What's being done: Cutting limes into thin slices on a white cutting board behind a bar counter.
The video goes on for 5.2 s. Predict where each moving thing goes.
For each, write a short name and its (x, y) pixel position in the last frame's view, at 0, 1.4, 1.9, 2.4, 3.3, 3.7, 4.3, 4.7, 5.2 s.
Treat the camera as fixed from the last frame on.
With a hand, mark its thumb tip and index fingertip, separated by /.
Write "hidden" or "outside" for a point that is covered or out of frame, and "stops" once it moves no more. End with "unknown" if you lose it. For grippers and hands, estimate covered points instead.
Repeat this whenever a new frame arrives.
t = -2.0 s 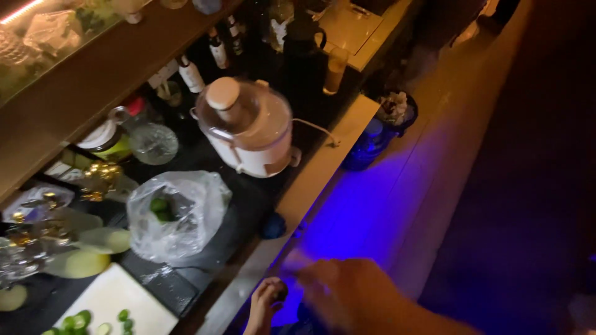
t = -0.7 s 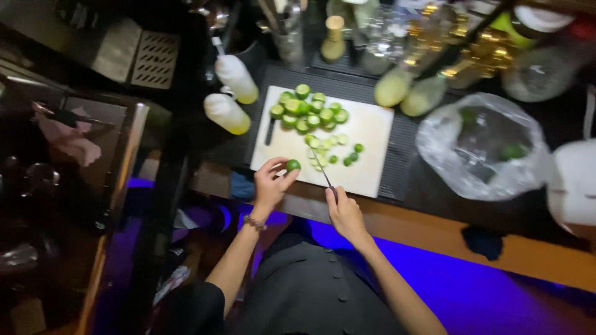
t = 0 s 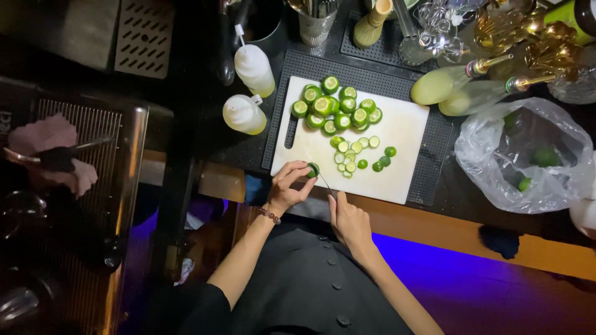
green lime, later a lime half: (311, 170) (310, 169) (303, 178) (312, 171) (304, 180) (308, 170) (311, 169) stops
right hand: (331, 199)/(339, 202) (335, 202)/(344, 201) (339, 202)/(346, 204) (340, 212)/(341, 207) (324, 199)/(331, 205) (326, 198)/(336, 202) (330, 200)/(340, 207) (336, 207)/(344, 212) (332, 196)/(334, 201)

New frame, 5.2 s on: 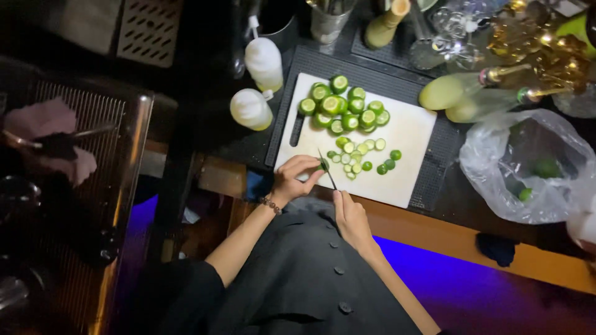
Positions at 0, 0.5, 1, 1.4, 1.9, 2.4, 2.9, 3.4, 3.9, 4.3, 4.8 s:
small kitchen knife: (331, 177) (330, 173) (326, 170) (327, 179) (323, 179) (332, 195) (324, 181) (325, 183) (338, 195) (349, 200) (348, 187)
green lime, later a lime half: (321, 166) (322, 164) (320, 161) (321, 163) (322, 163) (310, 161) (302, 162) (303, 161) (309, 160) (343, 108) (353, 115)
left hand: (320, 170)/(318, 163) (320, 169)/(318, 162) (318, 166)/(316, 160) (319, 168)/(317, 161) (319, 167)/(317, 160) (312, 168)/(313, 154) (304, 170)/(301, 155) (304, 171)/(301, 156) (309, 167)/(305, 151) (350, 130)/(356, 108) (325, 171)/(326, 156)
right hand: (336, 194)/(337, 200) (335, 190)/(339, 196) (333, 188)/(337, 196) (331, 194)/(337, 204) (329, 197)/(334, 204) (345, 208)/(350, 226) (335, 194)/(334, 202) (335, 195)/(343, 202) (349, 208)/(352, 222) (359, 213)/(360, 225) (357, 201)/(356, 207)

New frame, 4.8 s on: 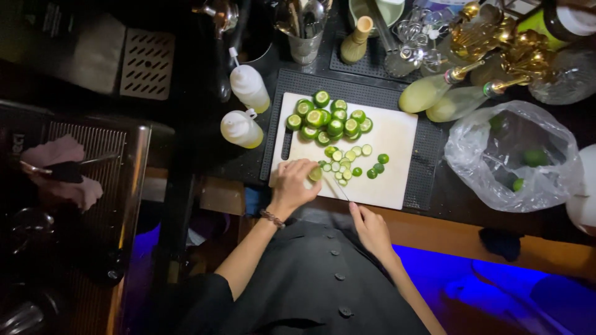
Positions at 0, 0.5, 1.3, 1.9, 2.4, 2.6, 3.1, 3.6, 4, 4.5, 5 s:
small kitchen knife: (343, 194) (320, 190) (348, 207) hidden hidden hidden hidden (314, 188) (321, 195) (314, 192) (316, 191)
cut lime half: (315, 173) (298, 170) (337, 121) hidden hidden hidden hidden hidden hidden hidden hidden
green lime, later a lime half: (495, 123) (495, 123) (495, 123) (495, 123) (425, 158) (392, 174) (277, 189) (298, 173) (296, 171) (296, 170) (295, 177)
left hand: (318, 180)/(317, 166) (302, 179)/(298, 163) (339, 132)/(335, 116) (480, 152)/(501, 159) (503, 163)/(510, 157) (380, 161)/(392, 163) (279, 197)/(274, 180) (302, 180)/(298, 171) (300, 179)/(295, 172) (299, 178)/(294, 170) (301, 184)/(295, 169)
right hand: (353, 206)/(354, 213) (333, 202)/(338, 209) (360, 221)/(360, 231) (397, 264)/(393, 266) (420, 261)/(416, 264) (408, 231)/(407, 241) (324, 212)/(330, 215) (324, 203)/(326, 209) (326, 205)/(337, 213) (317, 197)/(327, 206) (325, 206)/(333, 216)

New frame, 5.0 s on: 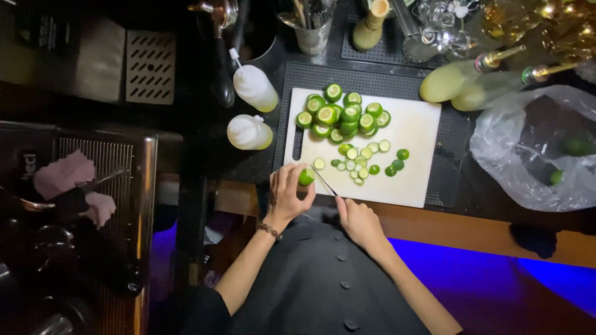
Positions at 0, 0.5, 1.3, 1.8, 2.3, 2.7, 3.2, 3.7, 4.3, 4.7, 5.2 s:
small kitchen knife: (329, 187) (335, 186) (329, 183) (331, 191) (334, 193) (326, 184) (319, 183) (321, 185) (319, 199) (343, 203) (363, 216)
green lime, later a lime half: (305, 177) (319, 177) (318, 178) (319, 179) (319, 179) (320, 179) (320, 177) (303, 168) (296, 177) (303, 161) (394, 126)
left hand: (313, 183)/(305, 168) (322, 188)/(318, 174) (318, 185)/(315, 177) (318, 187)/(315, 178) (317, 184)/(312, 178) (319, 188)/(313, 180) (319, 189)/(315, 182) (301, 169)/(297, 162) (295, 190)/(291, 172) (305, 175)/(297, 159) (367, 154)/(365, 134)
right hand: (339, 202)/(348, 212) (344, 200)/(345, 209) (337, 195)/(341, 199) (338, 206)/(344, 217) (339, 205)/(343, 212) (332, 199)/(336, 204) (331, 200)/(333, 201) (333, 200)/(335, 207) (324, 208)/(338, 221) (354, 220)/(361, 237) (370, 233)/(372, 250)

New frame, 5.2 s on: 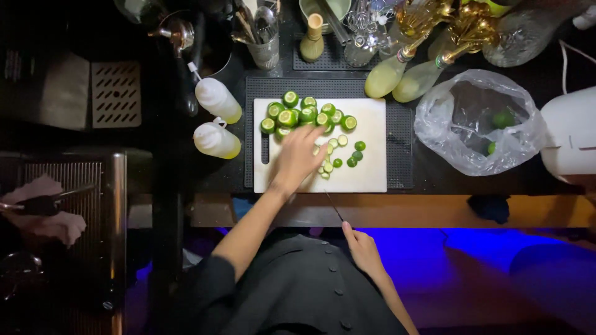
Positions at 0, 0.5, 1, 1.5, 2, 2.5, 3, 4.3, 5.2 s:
small kitchen knife: (337, 210) (309, 188) (306, 196) (342, 202) hidden hidden hidden (346, 190) (302, 183)
lime half with yellowish flesh: (288, 176) (281, 179) (281, 180) (311, 157) (334, 128) (355, 101) stops
green lime: (503, 119) (503, 119) (503, 119) (503, 119) (503, 119) (483, 126) (461, 134) (335, 130) (284, 177)
left hand: (328, 147)/(323, 130) (288, 185)/(275, 169) (281, 189)/(274, 174) (314, 165)/(307, 150) (385, 121)/(381, 105) (440, 110)/(447, 88) (452, 142)/(458, 130) (324, 125)/(335, 118) (290, 183)/(282, 173)
right hand: (346, 225)/(351, 243) (322, 198)/(333, 215) (316, 204)/(329, 216) (352, 216)/(356, 233) (383, 260)/(375, 271) (402, 273)/(394, 275) (406, 245)/(397, 251) (357, 208)/(361, 213) (312, 196)/(317, 197)

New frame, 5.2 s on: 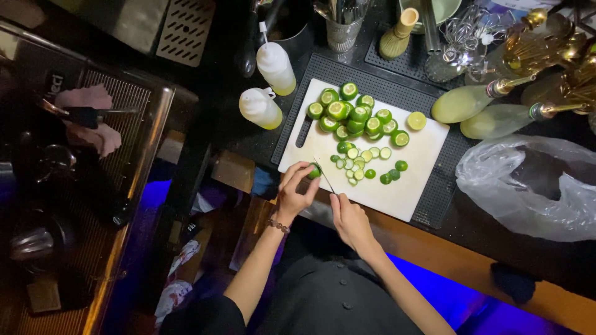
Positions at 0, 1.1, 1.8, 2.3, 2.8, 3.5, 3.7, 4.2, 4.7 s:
small kitchen knife: (328, 182) (326, 184) (334, 185) (334, 186) (335, 196) (328, 185) (328, 183) (327, 176) (321, 178)
right hand: (333, 199)/(336, 202) (333, 199)/(339, 202) (338, 202)/(339, 206) (338, 201)/(344, 199) (337, 208)/(344, 214) (333, 202)/(338, 208) (331, 197)/(337, 204) (331, 191)/(338, 201) (327, 192)/(333, 204)

